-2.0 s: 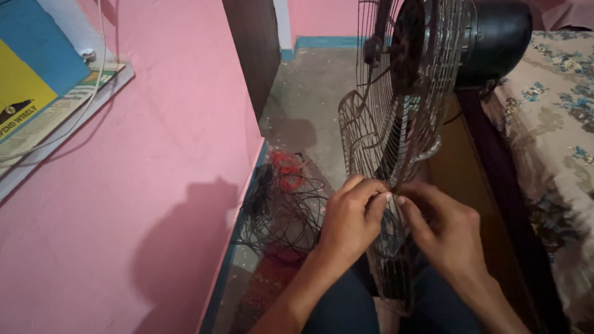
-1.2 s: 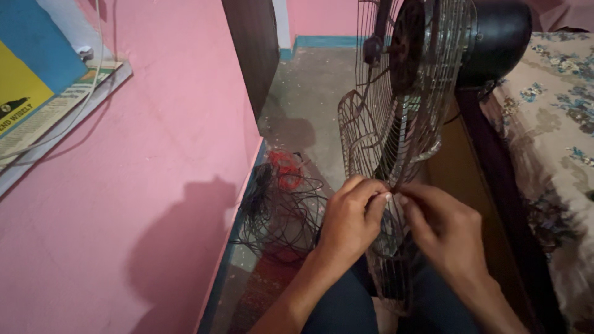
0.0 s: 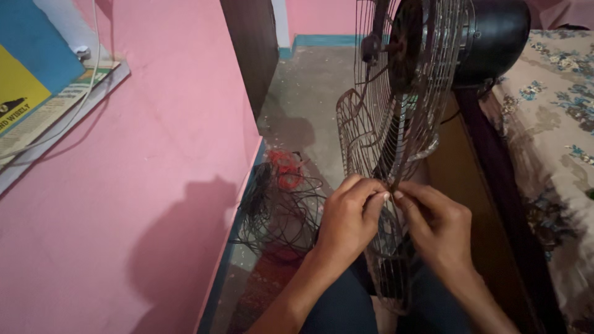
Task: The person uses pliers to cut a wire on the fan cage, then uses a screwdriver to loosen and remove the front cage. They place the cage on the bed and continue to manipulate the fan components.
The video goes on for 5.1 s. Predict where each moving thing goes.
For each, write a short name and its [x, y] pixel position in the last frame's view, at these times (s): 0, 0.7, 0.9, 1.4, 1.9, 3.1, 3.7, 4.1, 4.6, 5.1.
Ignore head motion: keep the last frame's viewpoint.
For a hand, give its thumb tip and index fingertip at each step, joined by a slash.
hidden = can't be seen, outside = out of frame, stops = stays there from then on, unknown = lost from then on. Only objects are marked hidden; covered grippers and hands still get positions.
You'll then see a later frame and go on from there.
right hand: [403, 199]/[401, 184] [402, 193]/[396, 189] [406, 196]/[398, 190] [403, 198]/[396, 191] [403, 191]/[395, 190] [401, 195]/[397, 190] [402, 190]/[395, 187] [399, 190]/[390, 195] [401, 187]/[391, 189] [406, 190]/[395, 190]

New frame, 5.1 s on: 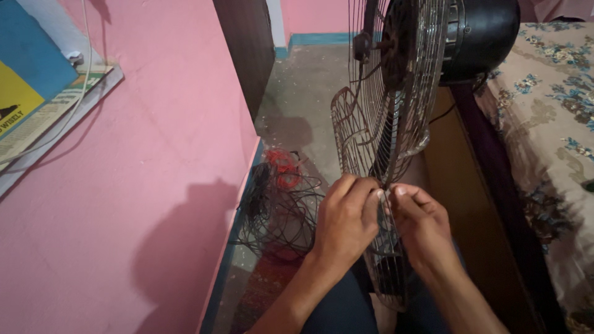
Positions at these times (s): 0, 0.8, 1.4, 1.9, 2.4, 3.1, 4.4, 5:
round wire front fan grille: [364, 172] [354, 213] [354, 213] [354, 213] [354, 213] [354, 213] [359, 178] [335, 163]
small metal bolt: hidden [420, 201] outside hidden hidden hidden hidden hidden
left hand: [377, 192]/[377, 187] [418, 210]/[411, 196] outside outside outside outside [370, 160]/[338, 149] [371, 160]/[311, 134]
right hand: [401, 188]/[390, 189] [423, 200]/[413, 190] outside/[577, 192] outside outside outside [356, 219]/[357, 202] [339, 227]/[339, 196]

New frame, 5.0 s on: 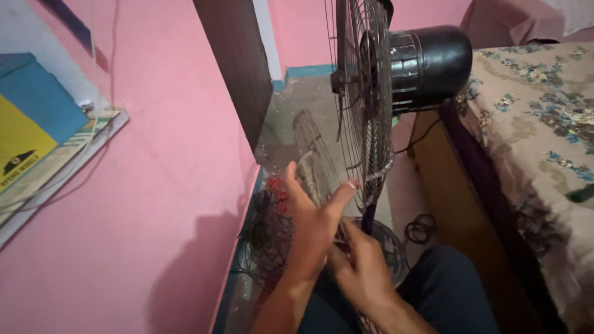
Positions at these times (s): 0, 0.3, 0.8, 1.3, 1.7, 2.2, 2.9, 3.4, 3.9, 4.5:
round wire front fan grille: [323, 186] [298, 178] [247, 132] outside hidden hidden hidden outside outside outside
left hand: [351, 183]/[299, 161] [324, 188]/[267, 150] [277, 166]/[202, 86] unknown
right hand: [328, 246]/[328, 216] [308, 249]/[306, 224] [279, 235]/[286, 197] [301, 230]/[305, 173] [353, 125]/[363, 64] outside unknown

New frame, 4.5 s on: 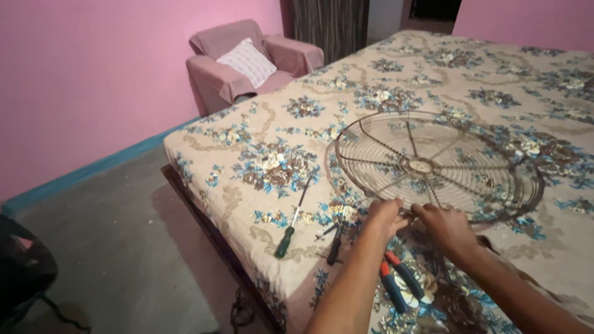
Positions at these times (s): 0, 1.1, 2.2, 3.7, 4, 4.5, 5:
round wire front fan grille: [429, 167] [408, 166] stops
black pedestal fan: [20, 264] [20, 264] [8, 260] [30, 241] [20, 249] [20, 252] outside
left hand: [402, 198]/[402, 199] [204, 279]/[186, 241] outside outside outside outside outside
right hand: [425, 224]/[417, 211] [212, 292]/[179, 263] outside outside outside outside outside

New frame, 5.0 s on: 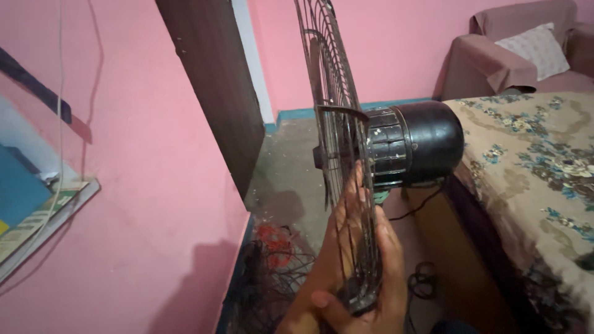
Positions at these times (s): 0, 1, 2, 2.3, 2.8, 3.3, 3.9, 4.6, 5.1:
black pedestal fan: [376, 148] [357, 147] [357, 147] [357, 147] [357, 147] [357, 147] [357, 147] [352, 145] [337, 150]
long green-handled screwdriver: [587, 262] [587, 262] [588, 232] [575, 235] [593, 236] [546, 211] [385, 172] [368, 157] [348, 166]
left hand: [346, 191]/[357, 167] [461, 234]/[423, 184] [585, 284]/[582, 252] [549, 263]/[553, 256] [557, 293]/[552, 268] [528, 258]/[524, 246] [402, 215]/[388, 192] [371, 195]/[358, 177] [342, 206]/[336, 186]
right hand: [315, 294]/[386, 226] [444, 252]/[440, 221] outside [582, 318]/[576, 299] [570, 286]/[577, 269] [521, 248]/[526, 226] [440, 123]/[432, 116] [389, 112]/[398, 102] [381, 126]/[404, 111]

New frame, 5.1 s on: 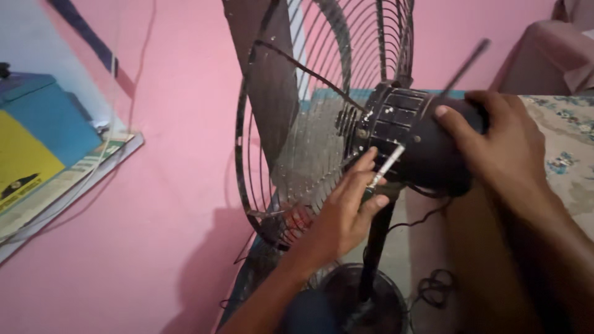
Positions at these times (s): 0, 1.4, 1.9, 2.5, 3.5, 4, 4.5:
black pedestal fan: [385, 135] [371, 134] [374, 132] [371, 131] [373, 121] [374, 127] [376, 130]
long green-handled screwdriver: [397, 154] [266, 180] [282, 176] [283, 167] [299, 157] [312, 142] [319, 151]
left hand: [382, 197]/[378, 174] [224, 218]/[227, 215] [235, 216]/[243, 202] [234, 207]/[245, 193] [259, 211]/[268, 178] [252, 182]/[253, 185] [279, 188]/[278, 182]
right hand: [441, 114]/[470, 99] [357, 148]/[399, 83] [355, 146]/[400, 81] [353, 148]/[398, 88] [354, 141]/[396, 82] [357, 147]/[399, 86] [358, 147]/[402, 83]

